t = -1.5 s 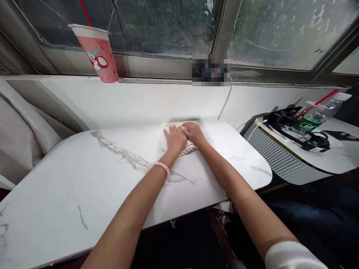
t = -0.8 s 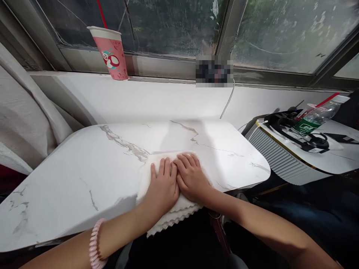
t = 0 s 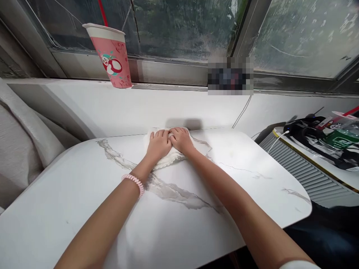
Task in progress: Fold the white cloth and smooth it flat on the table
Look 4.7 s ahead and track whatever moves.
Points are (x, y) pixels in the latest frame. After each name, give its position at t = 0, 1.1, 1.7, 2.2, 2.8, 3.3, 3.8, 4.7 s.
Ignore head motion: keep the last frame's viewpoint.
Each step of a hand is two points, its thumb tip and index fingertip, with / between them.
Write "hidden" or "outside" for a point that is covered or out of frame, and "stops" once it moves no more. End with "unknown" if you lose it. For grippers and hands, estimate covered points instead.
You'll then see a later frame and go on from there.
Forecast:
white cloth with scalloped edges: (169, 148) (166, 157) (149, 239) (134, 209) (132, 156) (134, 148) (134, 150) (34, 240)
left hand: (168, 138)/(170, 134) (166, 147)/(168, 142) (153, 227)/(159, 202) (134, 191)/(142, 174) (134, 142)/(139, 140) (134, 134)/(137, 134) (132, 136)/(134, 133) (33, 213)/(49, 195)
right hand: (173, 136)/(168, 134) (171, 144)/(167, 142) (157, 223)/(158, 198) (140, 190)/(142, 177) (139, 144)/(139, 140) (138, 138)/(138, 134) (137, 137)/(142, 136) (32, 220)/(39, 205)

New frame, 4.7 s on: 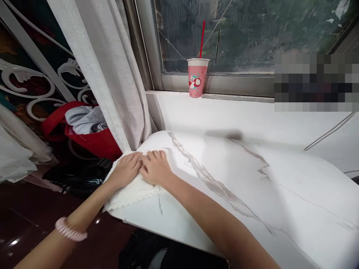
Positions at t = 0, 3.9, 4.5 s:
white cloth with scalloped edges: (138, 178) (204, 216) (205, 153)
left hand: (139, 163)/(144, 157) (190, 213)/(204, 195) (207, 143)/(210, 140)
right hand: (142, 166)/(143, 160) (213, 225)/(206, 202) (212, 144)/(210, 139)

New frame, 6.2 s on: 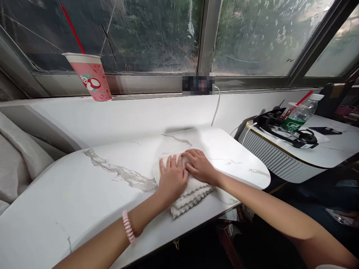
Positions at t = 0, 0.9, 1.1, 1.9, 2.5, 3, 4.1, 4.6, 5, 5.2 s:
white cloth with scalloped edges: (183, 182) (174, 145) (174, 143) (187, 156) (215, 190) (216, 197) (168, 157) (166, 151) stops
left hand: (184, 168)/(181, 157) (173, 135)/(172, 132) (173, 135)/(172, 131) (189, 146)/(187, 138) (222, 178)/(220, 162) (217, 183)/(214, 169) (170, 147)/(171, 141) (163, 144)/(164, 138) unknown
right hand: (187, 163)/(180, 157) (175, 132)/(172, 130) (176, 132)/(172, 130) (191, 139)/(187, 138) (219, 166)/(211, 159) (220, 169)/(211, 166) (174, 142)/(166, 141) unknown

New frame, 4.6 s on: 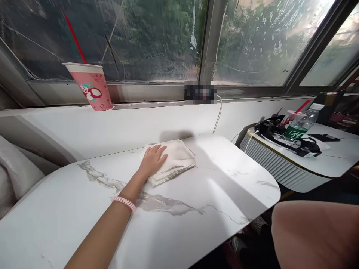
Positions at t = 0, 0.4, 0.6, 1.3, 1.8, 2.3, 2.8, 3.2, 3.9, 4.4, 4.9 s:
white cloth with scalloped edges: (168, 161) (167, 162) (166, 162) (164, 159) (157, 155) (153, 187) (118, 239) (123, 168) (105, 191) outside (88, 193)

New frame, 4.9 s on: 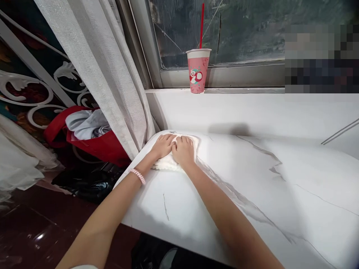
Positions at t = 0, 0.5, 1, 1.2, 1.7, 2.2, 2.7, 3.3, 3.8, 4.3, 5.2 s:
white cloth with scalloped edges: (174, 152) (171, 140) (159, 154) (148, 174) (144, 208) (166, 145) (174, 139) (177, 161) (186, 210) (201, 152) (213, 176)
left hand: (173, 142)/(176, 137) (170, 131)/(173, 128) (157, 145)/(160, 140) (147, 163)/(151, 155) (143, 188)/(148, 174) (168, 136)/(171, 133) (174, 130)/(176, 128) (176, 150)/(177, 145) (183, 200)/(188, 179) (202, 142)/(203, 138) (213, 165)/(211, 155)
right hand: (176, 144)/(175, 141) (172, 131)/(172, 131) (161, 147)/(160, 146) (151, 167)/(149, 161) (146, 197)/(146, 185) (169, 139)/(169, 136) (176, 133)/(175, 131) (179, 154)/(177, 152) (193, 205)/(189, 192) (206, 144)/(202, 140) (219, 168)/(211, 160)

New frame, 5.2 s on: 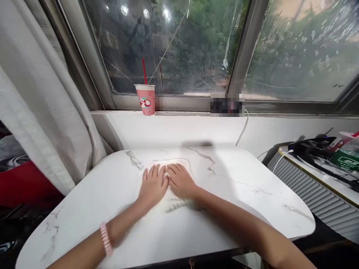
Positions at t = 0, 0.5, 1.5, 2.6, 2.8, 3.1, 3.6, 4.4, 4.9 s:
white cloth with scalloped edges: (165, 186) (191, 209) (189, 155) (245, 214) (236, 190) (220, 163) (210, 156) (220, 180) (220, 222)
left hand: (165, 176)/(165, 168) (191, 197)/(191, 181) (189, 148)/(189, 144) (248, 207)/(238, 187) (239, 183)/(233, 170) (222, 156)/(220, 151) (212, 147)/(211, 144) (223, 171)/(218, 162) (225, 212)/(222, 192)
right hand: (169, 178)/(163, 171) (196, 195)/(183, 188) (193, 148)/(188, 144) (245, 199)/(235, 186) (238, 178)/(232, 172) (224, 156)/(219, 152) (215, 147)/(211, 144) (225, 168)/(220, 161) (227, 204)/(219, 189)

